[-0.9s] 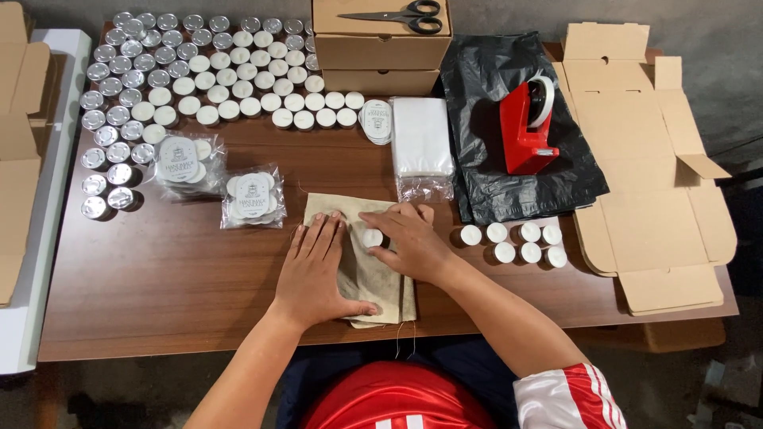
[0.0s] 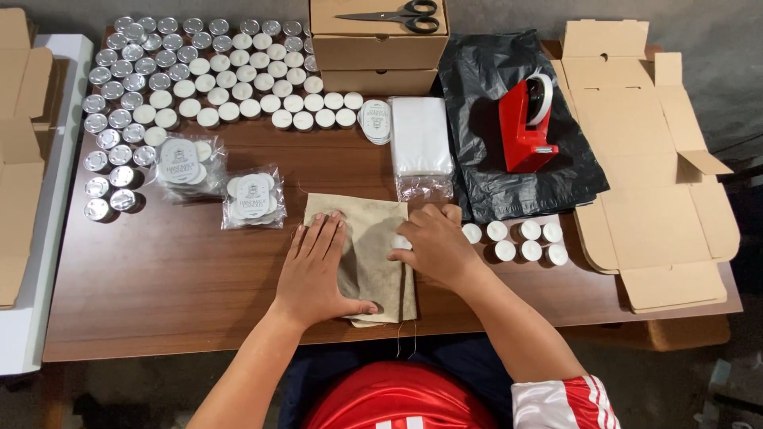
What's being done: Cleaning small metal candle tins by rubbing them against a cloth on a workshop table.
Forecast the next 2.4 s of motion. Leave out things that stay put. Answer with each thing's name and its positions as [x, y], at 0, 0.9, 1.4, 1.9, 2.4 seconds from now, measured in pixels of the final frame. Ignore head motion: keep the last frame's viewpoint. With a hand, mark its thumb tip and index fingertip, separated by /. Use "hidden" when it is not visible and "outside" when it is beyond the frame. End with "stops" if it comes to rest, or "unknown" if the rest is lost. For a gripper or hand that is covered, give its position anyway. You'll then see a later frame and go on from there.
small metal tin with white candle: [402, 243] [478, 253] stops
right hand: [388, 257]/[401, 236] [471, 261]/[479, 250] [442, 277]/[465, 231] [440, 277]/[472, 229] [387, 325]/[384, 274]

